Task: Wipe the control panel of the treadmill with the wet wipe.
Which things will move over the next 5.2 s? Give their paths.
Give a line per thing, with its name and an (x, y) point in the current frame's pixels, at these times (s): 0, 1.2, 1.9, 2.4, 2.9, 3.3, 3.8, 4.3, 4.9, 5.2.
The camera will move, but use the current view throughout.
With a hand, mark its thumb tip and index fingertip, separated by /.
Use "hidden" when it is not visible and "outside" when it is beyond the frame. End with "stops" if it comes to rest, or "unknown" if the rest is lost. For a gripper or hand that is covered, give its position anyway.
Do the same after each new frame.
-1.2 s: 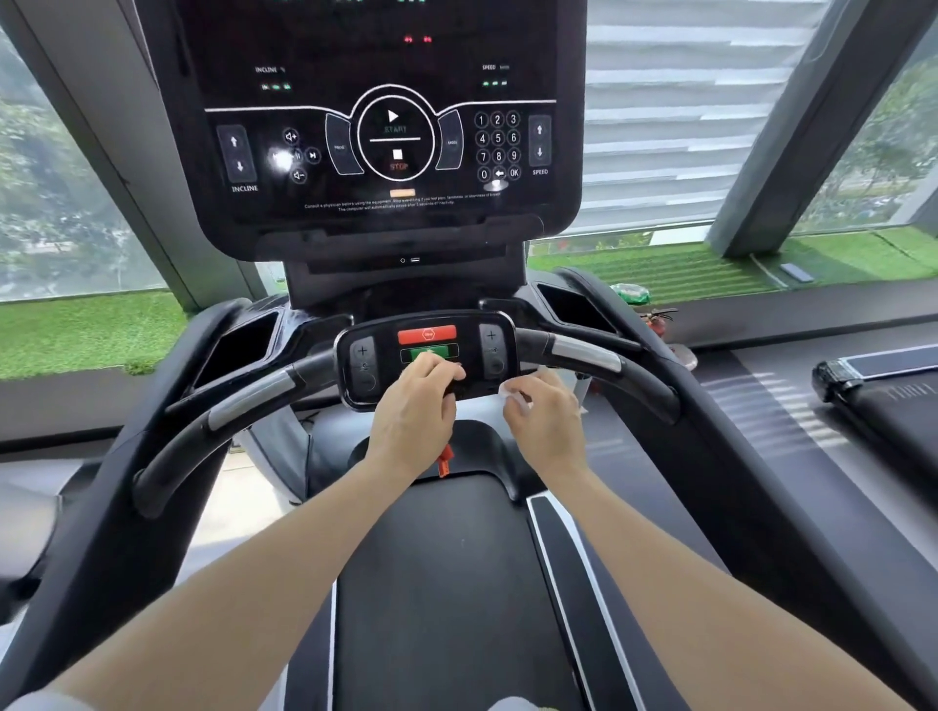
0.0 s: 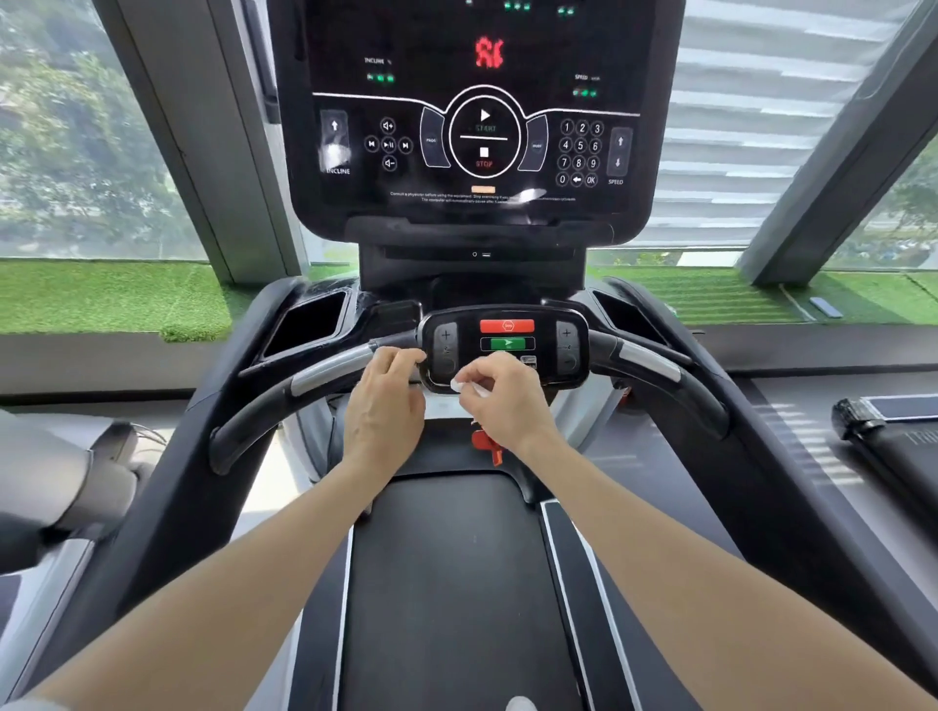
small crumpled white wet wipe: (463, 386) hidden (589, 426) outside outside hidden hidden outside outside outside
left hand: (409, 387)/(419, 357) (408, 394)/(419, 362) (498, 402)/(517, 375) (909, 657)/(936, 627) outside unknown
right hand: (464, 383)/(455, 383) (464, 377)/(458, 382) (607, 416)/(600, 424) outside outside unknown

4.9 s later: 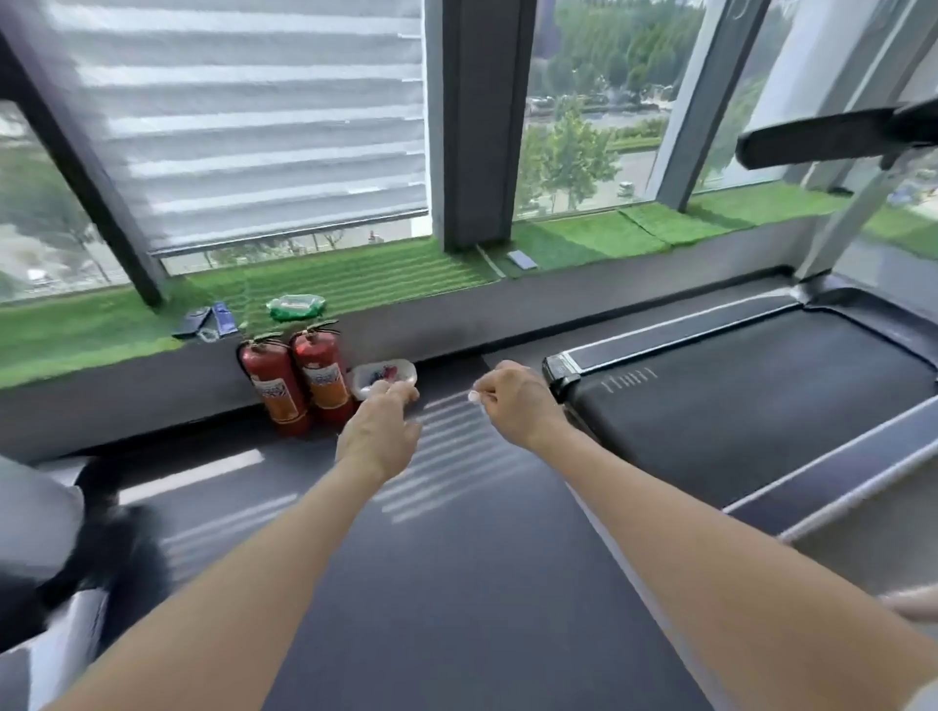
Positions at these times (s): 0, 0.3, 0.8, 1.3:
small crumpled white wet wipe: (475, 396) (433, 325) (408, 248) (384, 264)
left hand: (417, 418)/(416, 389) (399, 343)/(396, 331) (389, 257)/(388, 253) (370, 263)/(368, 261)
right hand: (477, 390)/(473, 392) (438, 320)/(431, 324) (414, 242)/(409, 245) (391, 259)/(385, 262)

